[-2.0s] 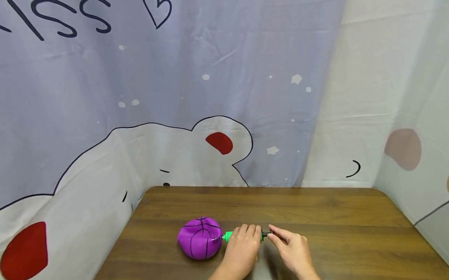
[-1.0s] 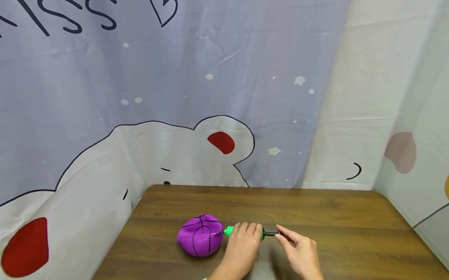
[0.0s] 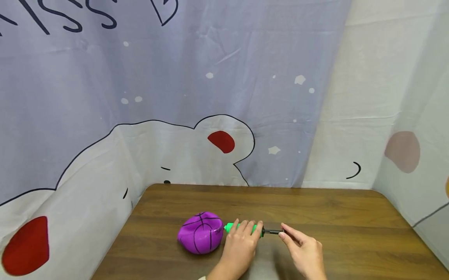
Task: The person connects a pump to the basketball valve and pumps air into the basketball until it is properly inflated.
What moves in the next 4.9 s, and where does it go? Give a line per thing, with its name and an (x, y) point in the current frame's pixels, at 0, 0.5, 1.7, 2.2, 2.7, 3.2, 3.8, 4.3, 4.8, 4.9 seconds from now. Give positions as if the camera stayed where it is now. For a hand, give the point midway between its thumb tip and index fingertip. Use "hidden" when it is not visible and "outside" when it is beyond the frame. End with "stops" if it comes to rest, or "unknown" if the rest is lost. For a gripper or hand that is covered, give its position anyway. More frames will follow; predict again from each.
right hand: (277, 226) (279, 223) (273, 226) (296, 224) (267, 226) (291, 222) (272, 227) (287, 220) (289, 221) (282, 223)

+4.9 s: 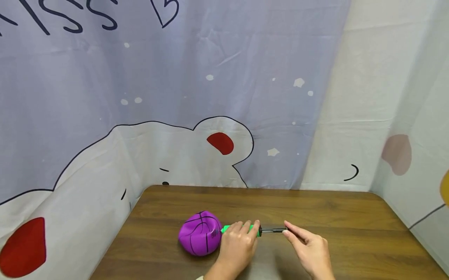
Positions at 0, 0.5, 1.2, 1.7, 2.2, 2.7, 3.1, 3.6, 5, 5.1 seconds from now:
right hand: (280, 224) (271, 227) (287, 226) (265, 228) (294, 222) (280, 227) (266, 229) (291, 225) (284, 226) (290, 224)

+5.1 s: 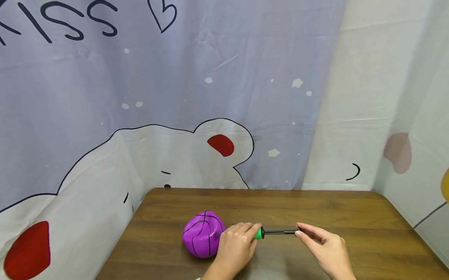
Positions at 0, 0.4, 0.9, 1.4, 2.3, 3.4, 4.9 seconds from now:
right hand: (292, 225) (294, 226) (266, 229) (285, 225) (271, 227) (289, 228) (287, 227)

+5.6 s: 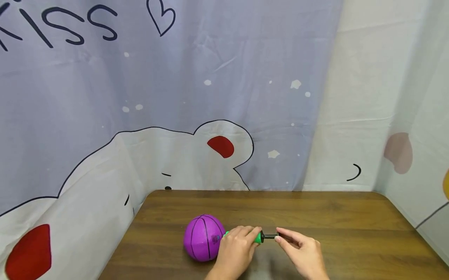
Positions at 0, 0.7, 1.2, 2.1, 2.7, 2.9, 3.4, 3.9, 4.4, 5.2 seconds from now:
right hand: (273, 230) (289, 229) (265, 231) (291, 228) (271, 230) (282, 229) (292, 227) (268, 230) (290, 227) (270, 230)

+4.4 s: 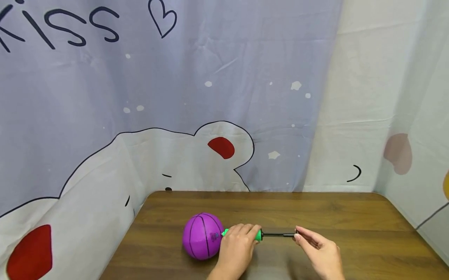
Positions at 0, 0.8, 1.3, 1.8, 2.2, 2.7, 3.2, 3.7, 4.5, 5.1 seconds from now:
right hand: (291, 228) (270, 230) (285, 227) (293, 227) (272, 229) (280, 229) (297, 228) (274, 230) (295, 229) (281, 229)

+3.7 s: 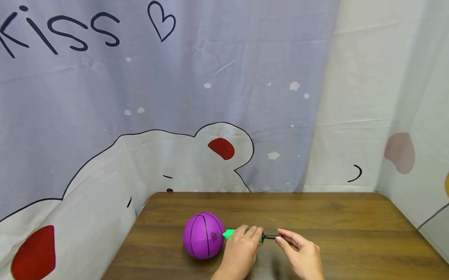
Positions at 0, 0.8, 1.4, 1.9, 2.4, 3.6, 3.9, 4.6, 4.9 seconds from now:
right hand: (273, 230) (294, 229) (281, 229) (272, 230) (294, 229) (288, 228) (293, 228) (266, 231) (279, 230)

